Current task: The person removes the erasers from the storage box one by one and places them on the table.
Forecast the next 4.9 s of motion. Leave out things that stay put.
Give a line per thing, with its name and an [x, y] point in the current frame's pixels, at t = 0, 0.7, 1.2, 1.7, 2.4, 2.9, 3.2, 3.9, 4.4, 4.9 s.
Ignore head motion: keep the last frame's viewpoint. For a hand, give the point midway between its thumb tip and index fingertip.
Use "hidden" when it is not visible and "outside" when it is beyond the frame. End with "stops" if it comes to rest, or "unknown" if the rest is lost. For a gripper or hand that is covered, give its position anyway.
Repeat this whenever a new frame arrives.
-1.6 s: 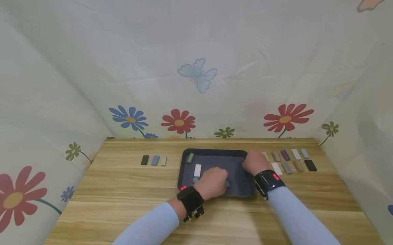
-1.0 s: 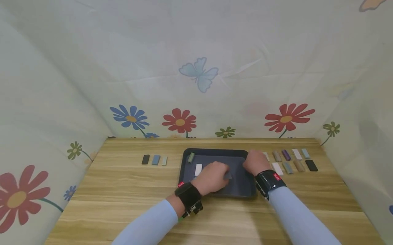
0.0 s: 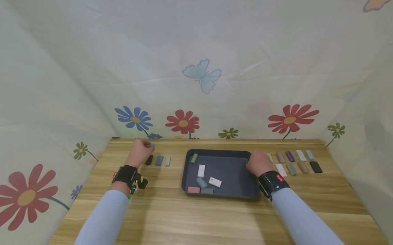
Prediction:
gray-blue eraser: [152, 145] [143, 156] hidden hidden [141, 159] stops
white eraser with a dark dot: [215, 182] [215, 182] [215, 182] [215, 182] [215, 182] [219, 183] [220, 185] [199, 161] [135, 145] [130, 158]
left hand: [157, 145] [148, 156] [146, 158] [166, 143] [219, 171] [223, 181] [224, 183] [204, 159] [142, 145] [135, 155]

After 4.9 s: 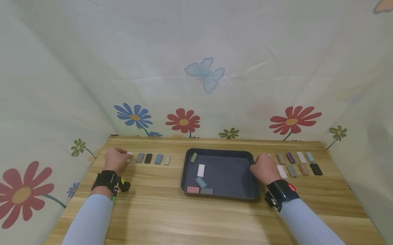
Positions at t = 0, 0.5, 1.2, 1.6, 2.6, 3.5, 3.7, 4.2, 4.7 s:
teal-blue eraser: [201, 182] [201, 182] [201, 182] [201, 182] [204, 183] [174, 153] [166, 159] hidden hidden
left hand: [134, 153] [138, 154] [168, 144] [198, 166] [206, 182] [182, 152] [172, 157] [166, 170] [179, 156]

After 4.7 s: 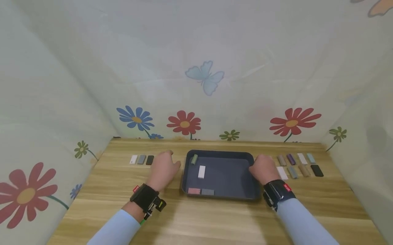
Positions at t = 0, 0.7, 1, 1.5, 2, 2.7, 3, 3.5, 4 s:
plain white eraser: [201, 171] [203, 172] [203, 172] [204, 172] [160, 161] [156, 176] [156, 176] stops
left hand: [180, 158] [209, 174] [209, 172] [204, 172] [166, 160] [160, 171] [160, 171] [192, 162] [213, 183]

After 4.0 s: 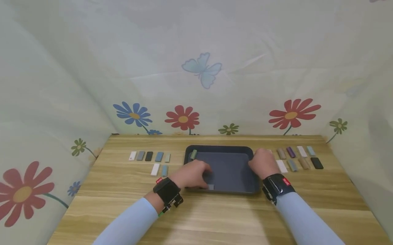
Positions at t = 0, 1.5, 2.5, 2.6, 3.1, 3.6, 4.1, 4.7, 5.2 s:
gray eraser: [209, 187] [199, 168] [142, 162] [143, 163] [144, 165] stops
pink eraser: [194, 186] [194, 186] [194, 186] [194, 186] [194, 186] [194, 186] [194, 186] [196, 181] [196, 178]
left hand: [213, 178] [204, 167] [152, 162] [152, 163] [159, 156] [192, 167] [202, 179] stops

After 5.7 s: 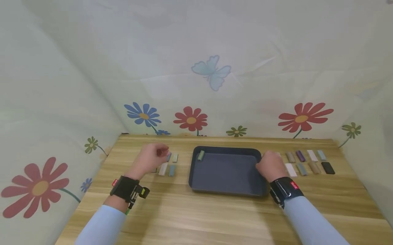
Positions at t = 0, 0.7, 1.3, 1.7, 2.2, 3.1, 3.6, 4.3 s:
pink eraser: [162, 152] [143, 161] [143, 164] [144, 166] [144, 169] stops
green eraser: [201, 155] [201, 155] [201, 155] [201, 155] hidden hidden [183, 150] [137, 166]
left hand: [173, 152] [153, 160] [152, 158] [180, 143] [208, 155] [207, 154] [187, 150] [142, 164]

